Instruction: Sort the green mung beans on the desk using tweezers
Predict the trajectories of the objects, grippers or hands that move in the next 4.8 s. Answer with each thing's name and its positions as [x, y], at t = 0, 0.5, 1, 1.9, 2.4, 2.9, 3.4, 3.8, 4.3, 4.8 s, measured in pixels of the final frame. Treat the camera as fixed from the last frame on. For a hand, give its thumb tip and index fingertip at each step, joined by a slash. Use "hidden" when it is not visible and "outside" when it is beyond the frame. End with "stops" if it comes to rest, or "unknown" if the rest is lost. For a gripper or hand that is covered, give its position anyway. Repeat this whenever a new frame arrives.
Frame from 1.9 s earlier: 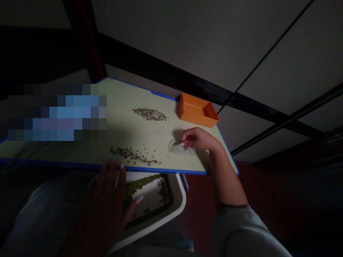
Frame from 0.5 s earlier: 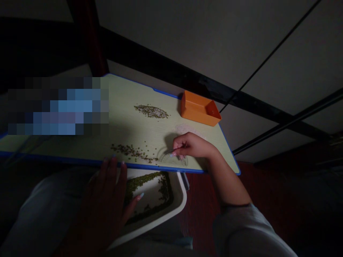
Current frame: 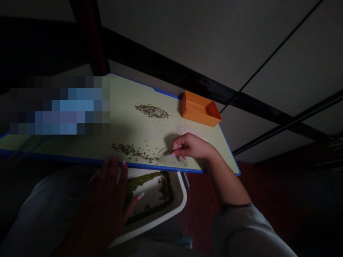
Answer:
clear plastic protractor: [172, 157] [171, 153] [171, 153] [168, 149] [173, 155] [178, 153] [179, 156] [179, 158] [175, 155] [175, 155]
right hand: [170, 158]/[179, 157] [171, 155]/[179, 153] [170, 154]/[177, 152] [169, 147]/[172, 148] [172, 154]/[177, 154] [178, 151]/[182, 151] [178, 155]/[182, 155] [177, 157]/[181, 156] [173, 154]/[180, 154] [173, 153]/[180, 153]

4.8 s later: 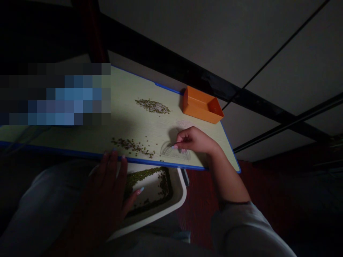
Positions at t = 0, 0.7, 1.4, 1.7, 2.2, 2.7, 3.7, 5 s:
clear plastic protractor: [175, 151] [171, 154] [167, 151] [170, 146] [175, 138] [176, 139] [149, 155] [162, 136]
right hand: [173, 149]/[180, 150] [170, 153]/[178, 152] [166, 150]/[173, 151] [170, 143]/[178, 146] [175, 135]/[183, 138] [176, 135]/[182, 138] [149, 153]/[157, 153] [162, 133]/[166, 135]

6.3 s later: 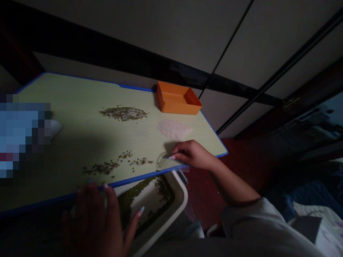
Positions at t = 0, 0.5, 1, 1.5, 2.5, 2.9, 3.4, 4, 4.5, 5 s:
clear plastic protractor: [169, 161] [170, 156] [169, 157] [162, 163] [144, 159] [140, 169] [145, 160] [143, 158] [141, 164] [134, 167]
left hand: [135, 209]/[109, 189] [135, 209]/[110, 189] [134, 210]/[109, 188] [133, 210]/[110, 188] [130, 212]/[104, 191] [125, 211]/[95, 191] stops
right hand: [171, 158]/[175, 159] [171, 153]/[176, 156] [170, 155]/[174, 158] [165, 160]/[169, 163] [145, 156]/[151, 158] [141, 165]/[149, 166] [147, 157]/[155, 159] [144, 154]/[151, 157] [142, 160]/[150, 163] [135, 162]/[141, 164]

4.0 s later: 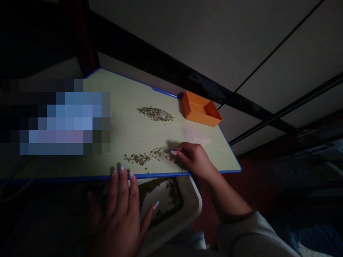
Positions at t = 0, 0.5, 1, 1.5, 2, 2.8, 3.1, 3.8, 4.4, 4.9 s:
clear plastic protractor: [170, 156] [169, 161] [164, 163] [159, 163] [159, 157] [158, 165] [158, 162] [158, 158] [157, 159] [155, 160]
right hand: [173, 153]/[177, 157] [172, 159]/[176, 162] [166, 159]/[169, 161] [159, 157]/[163, 159] [160, 155]/[165, 157] [162, 159]/[164, 162] [160, 158]/[163, 160] [159, 156]/[165, 159] [157, 155]/[163, 158] [157, 157]/[160, 159]

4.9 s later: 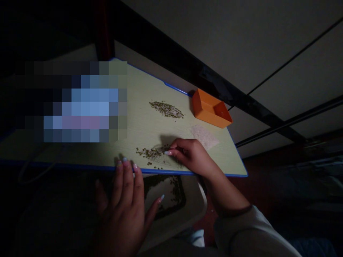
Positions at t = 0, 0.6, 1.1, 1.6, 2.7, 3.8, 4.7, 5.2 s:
clear plastic protractor: [165, 156] [159, 159] [164, 161] [194, 145] [198, 161] [198, 147] [200, 161] [198, 162]
right hand: [168, 153]/[171, 155] [160, 154]/[163, 155] [167, 156]/[169, 159] [197, 142]/[199, 146] [202, 157]/[201, 161] [202, 143]/[202, 147] [203, 158]/[203, 161] [202, 159]/[201, 163]

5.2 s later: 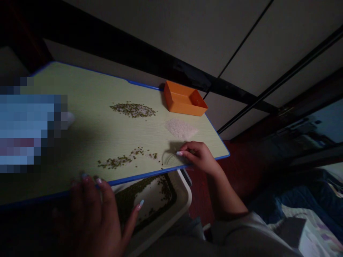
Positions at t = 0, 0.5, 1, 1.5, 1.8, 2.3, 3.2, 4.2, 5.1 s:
clear plastic protractor: [175, 157] [174, 157] [172, 160] [174, 155] [168, 158] [169, 158] [164, 164] [170, 156] [173, 154]
right hand: [177, 154]/[179, 157] [178, 154]/[180, 157] [176, 156]/[177, 158] [176, 150]/[178, 154] [172, 152]/[174, 156] [172, 154]/[174, 157] [169, 159]/[171, 162] [175, 153]/[178, 157] [177, 149]/[180, 154]

